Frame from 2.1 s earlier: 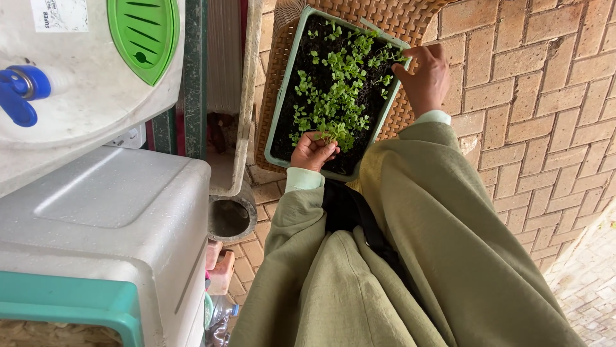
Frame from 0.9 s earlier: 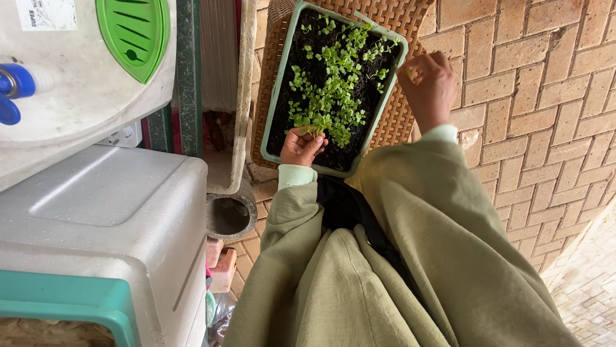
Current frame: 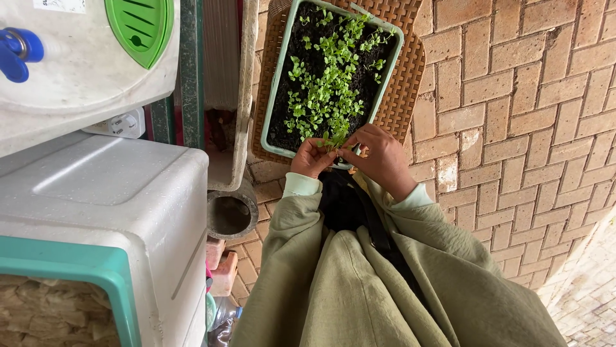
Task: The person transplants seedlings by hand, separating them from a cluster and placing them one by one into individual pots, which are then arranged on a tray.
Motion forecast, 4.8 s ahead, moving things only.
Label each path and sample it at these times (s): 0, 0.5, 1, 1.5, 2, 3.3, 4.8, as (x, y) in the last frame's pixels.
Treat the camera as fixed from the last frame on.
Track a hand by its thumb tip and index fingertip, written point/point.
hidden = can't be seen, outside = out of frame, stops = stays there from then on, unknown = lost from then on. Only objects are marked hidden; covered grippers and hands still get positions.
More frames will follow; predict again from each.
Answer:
bunch of green seedlings: (332, 143) (332, 142) (313, 138) (312, 137) (311, 139) (311, 139) (301, 190)
left hand: (332, 153)/(326, 143) (331, 154)/(323, 143) (314, 152)/(306, 142) (313, 152)/(305, 141) (312, 152)/(305, 141) (312, 153)/(304, 142) (302, 191)/(295, 180)
right hand: (340, 153)/(350, 147) (342, 151)/(353, 142) (351, 123)/(348, 118) (341, 120)/(351, 116) (348, 107)/(354, 109) (348, 113)/(349, 112) (305, 232)/(310, 226)

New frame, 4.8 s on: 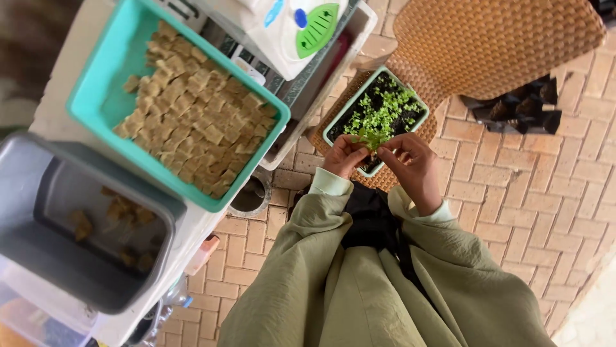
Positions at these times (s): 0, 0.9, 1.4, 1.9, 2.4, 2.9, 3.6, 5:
bunch of green seedlings: (371, 141) (154, 210) (124, 182) (138, 174) (137, 179) (137, 163) (149, 162) (137, 160)
left hand: (363, 150)/(360, 141) (160, 223)/(143, 220) (127, 189)/(114, 189) (135, 194)/(134, 182) (105, 196)/(97, 182) (116, 188)/(108, 175) (131, 178)/(122, 165) (115, 174)/(104, 162)
right hand: (381, 151)/(385, 149) (232, 210)/(228, 200) (178, 213)/(169, 206) (122, 196)/(112, 190) (130, 179)/(108, 183) (117, 169)/(103, 163) (130, 160)/(130, 159) (120, 161)/(118, 160)

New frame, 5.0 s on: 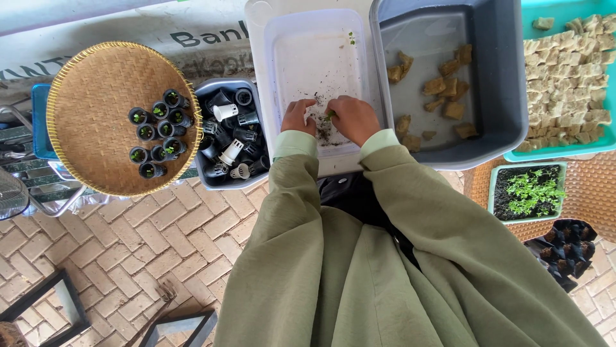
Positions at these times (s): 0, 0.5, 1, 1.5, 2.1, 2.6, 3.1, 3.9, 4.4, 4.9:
bunch of green seedlings: (327, 118) (339, 101) (329, 95) (332, 106) (340, 99) (345, 86) (255, 103) stops
tan rockwool cube: (453, 110) (453, 110) (453, 110) (453, 110) (453, 110) (453, 110) (453, 110) (453, 110) (372, 110) (356, 128)
left hand: (309, 119)/(312, 103) (323, 113)/(320, 109) (319, 119)/(315, 99) (318, 112)/(312, 110) (329, 114)/(325, 110) (324, 115)/(316, 114) (298, 119)/(292, 104) (259, 134)/(250, 125) (275, 127)/(267, 118) (325, 127)/(321, 112)
right hand: (334, 116)/(330, 113) (341, 104)/(341, 98) (336, 92)/(334, 89) (340, 105)/(335, 104) (341, 99)/(340, 94) (344, 86)/(345, 76) (319, 114)/(320, 114) (382, 117)/(383, 100) (374, 115)/(374, 102) (363, 119)/(355, 115)

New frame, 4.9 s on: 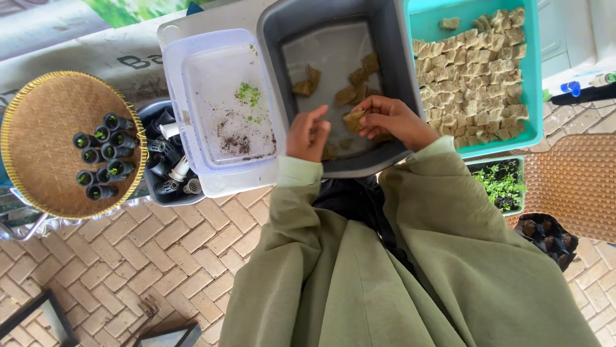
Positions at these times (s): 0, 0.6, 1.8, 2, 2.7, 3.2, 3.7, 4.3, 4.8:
single green seedling: (254, 119) (254, 119) hidden hidden (290, 99) hidden hidden (251, 101) (282, 106)
tan rockwool cube: (354, 120) (352, 167) (223, 91) (201, 92) (163, 88) (170, 105) (170, 109) (116, 98) (137, 96)
left hand: (327, 124)/(323, 109) (360, 131)/(355, 123) (283, 116)/(273, 115) (283, 118)/(273, 116) (283, 107)/(280, 107) (284, 109)/(282, 107) (272, 108)/(275, 106) (284, 117)/(288, 116) (297, 129)/(286, 122)
right hand: (363, 117)/(355, 114) (372, 139)/(368, 128) (330, 113)/(330, 102) (342, 106)/(338, 100) (327, 102)/(323, 97) (298, 126)/(282, 113) (306, 122)/(290, 112) (299, 109)/(297, 94) (329, 97)/(331, 104)

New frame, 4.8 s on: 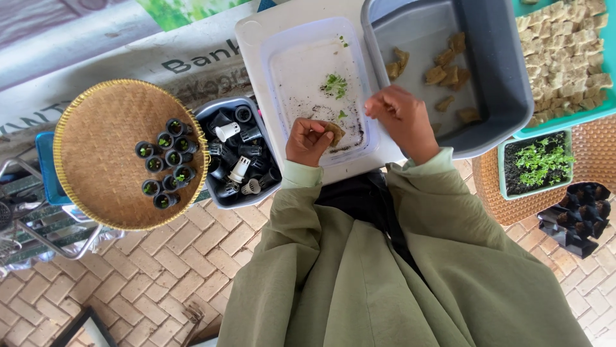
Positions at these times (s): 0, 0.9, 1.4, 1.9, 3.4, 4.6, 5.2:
single green seedling: (342, 116) (437, 119) (446, 139) (437, 137) hidden hidden hidden
tan rockwool cube: (333, 132) (416, 132) (424, 148) (419, 145) hidden (230, 163) hidden
black plastic net pot: hidden hidden hidden (301, 148) (386, 208) (230, 144) (219, 65)
left hand: (330, 135)/(319, 129) (264, 152)/(258, 149) (294, 178)/(291, 162) (298, 175)/(287, 157) (382, 205)/(374, 172) (233, 162)/(213, 159) (202, 146)/(185, 124)
right hand: (371, 102)/(372, 109) (423, 136)/(430, 135) (432, 153)/(440, 146) (425, 151)/(433, 142) (390, 196)/(390, 194) (391, 186)/(383, 173) (511, 122)/(511, 110)

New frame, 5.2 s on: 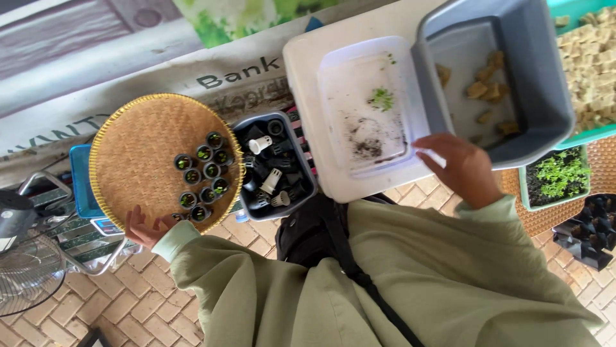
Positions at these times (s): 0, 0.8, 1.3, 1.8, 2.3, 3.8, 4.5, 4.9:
tan rockwool cube: (424, 205) (424, 205) (424, 205) (342, 145) (366, 133) (365, 126) (344, 146) (324, 148)
left hand: (162, 222)/(140, 208) (256, 148)/(250, 131) (282, 155)/(282, 141) (295, 159)/(295, 145) (367, 139)/(355, 118) (363, 139)/(354, 135) (334, 151)/(331, 147) (319, 154)/(314, 156)
right hand: (415, 158)/(413, 148) (411, 97)/(406, 90) (357, 135)/(355, 129) (343, 158)/(333, 139) (370, 139)/(367, 131) (374, 134)/(371, 132) (354, 140)/(350, 144) (344, 113)/(350, 106)

